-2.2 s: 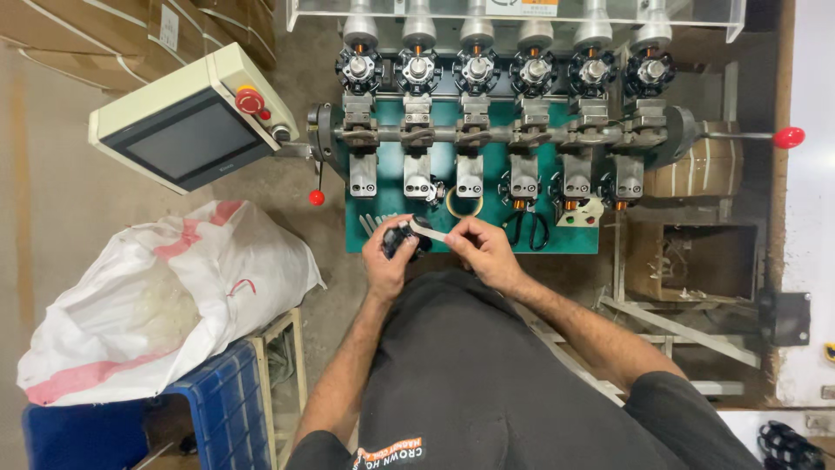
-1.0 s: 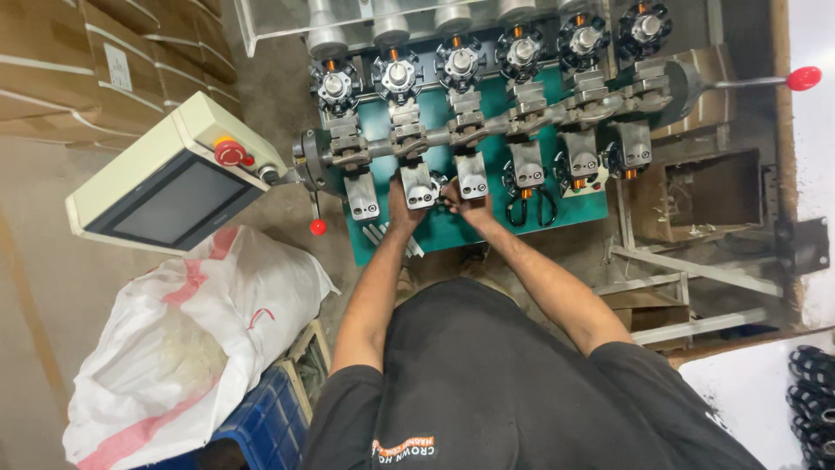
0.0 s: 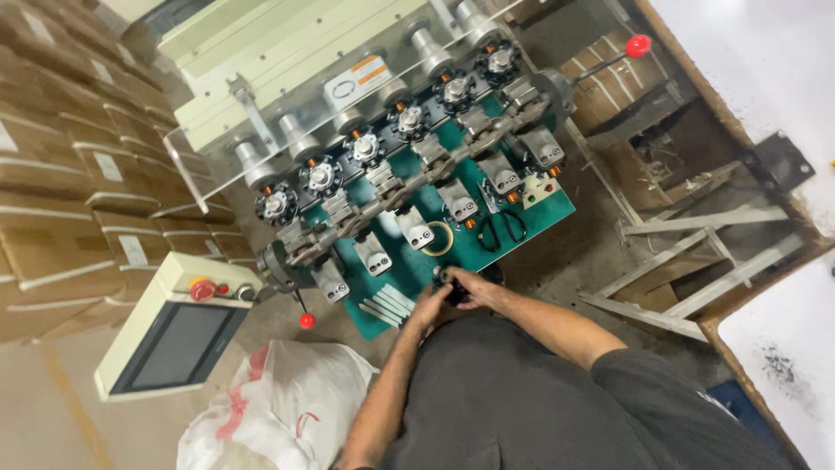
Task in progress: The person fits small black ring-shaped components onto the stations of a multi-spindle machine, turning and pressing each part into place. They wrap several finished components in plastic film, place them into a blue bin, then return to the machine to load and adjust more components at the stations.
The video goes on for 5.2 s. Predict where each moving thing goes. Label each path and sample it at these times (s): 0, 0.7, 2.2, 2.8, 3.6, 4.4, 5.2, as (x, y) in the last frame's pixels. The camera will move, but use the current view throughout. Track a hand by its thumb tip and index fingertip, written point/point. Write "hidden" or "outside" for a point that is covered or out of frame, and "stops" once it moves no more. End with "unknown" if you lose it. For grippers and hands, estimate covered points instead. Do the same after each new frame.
black ring stator with copper coil: (450, 286) outside outside outside hidden hidden hidden
black ring stator with copper coil: (453, 291) outside outside hidden hidden hidden hidden
black ring stator with copper coil: (458, 209) (464, 219) (465, 245) (433, 263) (428, 278) (419, 261) (432, 240)
left hand: (452, 279)/(444, 275) (421, 205)/(444, 199) (472, 245)/(452, 235) (435, 255)/(429, 249) (420, 268)/(409, 263) (418, 255)/(399, 244) (438, 233)/(435, 230)
right hand: (441, 270)/(444, 280) outside (456, 229)/(461, 229) (473, 254)/(466, 250) (435, 267)/(426, 254) (444, 240)/(439, 238) (448, 245)/(444, 240)

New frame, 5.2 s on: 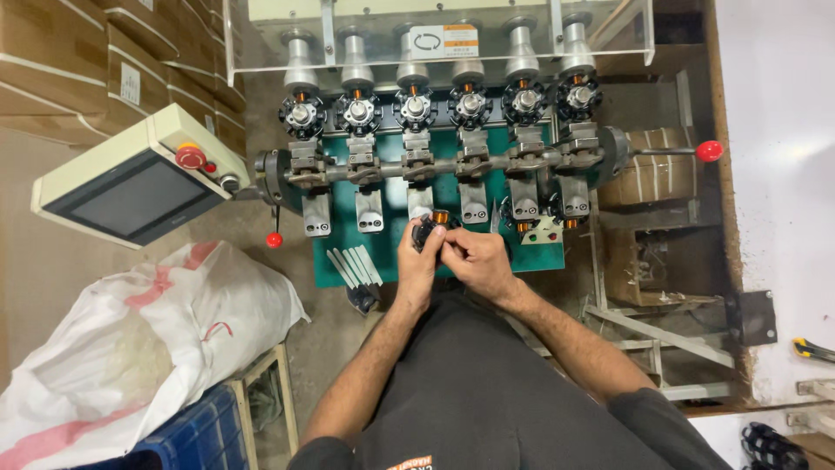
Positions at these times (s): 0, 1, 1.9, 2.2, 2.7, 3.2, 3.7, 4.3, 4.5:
black ring stator with copper coil: (434, 234) (334, 310) (374, 274) (383, 299) (401, 247) stops
black ring stator with copper coil: (524, 213) (524, 213) (524, 213) (524, 213) (524, 213) (526, 220) (468, 253) (397, 269) (378, 270)
strip of white tape: (369, 264) (362, 266) (376, 258) (381, 293) hidden hidden hidden hidden hidden
left hand: (440, 229)/(437, 225) (332, 296)/(330, 291) (384, 281)/(375, 250) (386, 294)/(397, 268) (420, 240)/(419, 232) (508, 190)/(510, 179) (468, 259)/(466, 240) (402, 257)/(394, 246) (365, 248)/(385, 247)
right hand: (445, 245)/(443, 239) (368, 271)/(368, 276) (397, 286)/(394, 259) (393, 295)/(397, 284) (446, 251)/(439, 258) (542, 198)/(515, 217) (479, 230)/(476, 232) (416, 252)/(411, 245) (397, 257)/(394, 252)

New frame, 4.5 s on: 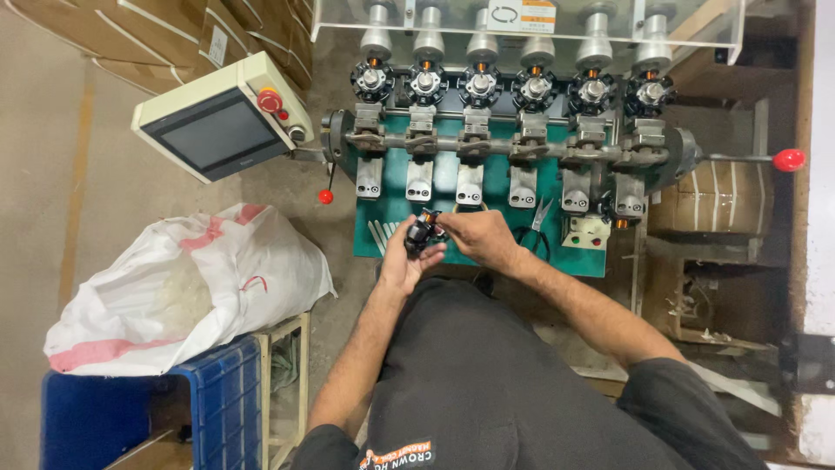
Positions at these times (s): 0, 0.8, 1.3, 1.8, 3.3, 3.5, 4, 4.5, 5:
black ring stator with copper coil: (424, 235) (400, 227) (356, 255) (372, 268) (397, 258) (401, 237) (428, 281) (441, 229) (441, 229)
strip of white tape: (402, 240) (402, 240) (402, 240) (396, 240) (407, 248) (410, 228) (428, 273) hidden hidden
left hand: (411, 218)/(431, 221) (406, 220)/(407, 212) (357, 247)/(360, 246) (378, 272)/(371, 255) (389, 250)/(408, 240) (412, 247)/(408, 224) (433, 267)/(438, 263) (420, 238)/(425, 240) (550, 238)/(552, 243)
right hand: (442, 228)/(440, 223) (415, 259)/(411, 252) (410, 264)/(409, 269) (409, 237)/(407, 243) (416, 243)/(423, 248) (423, 239)/(421, 225) (430, 271)/(437, 270) (467, 244)/(462, 239) (652, 236)/(641, 230)

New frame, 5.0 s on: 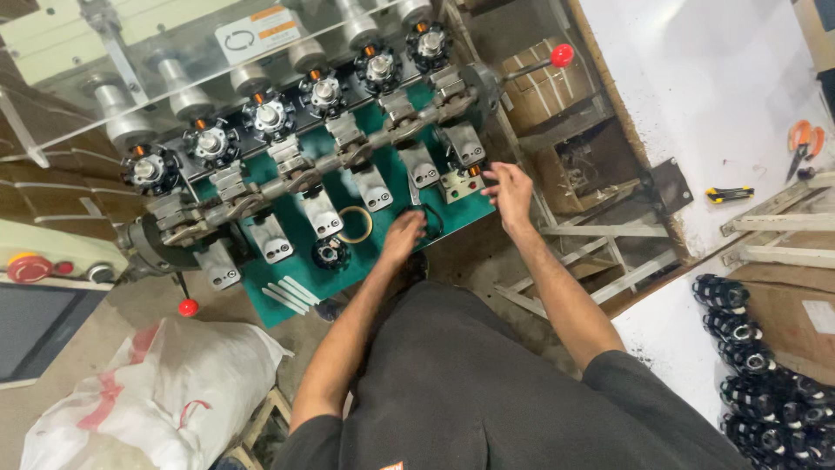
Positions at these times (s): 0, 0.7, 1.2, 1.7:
black ring stator with copper coil: (465, 155) (468, 162) (456, 194) (375, 252)
left hand: (423, 207)/(429, 209) (440, 131)/(438, 129) (454, 155)/(437, 150) (385, 249)/(371, 237)
right hand: (499, 161)/(490, 159) (500, 128)/(468, 153) (466, 156)/(459, 184) (392, 232)/(401, 251)

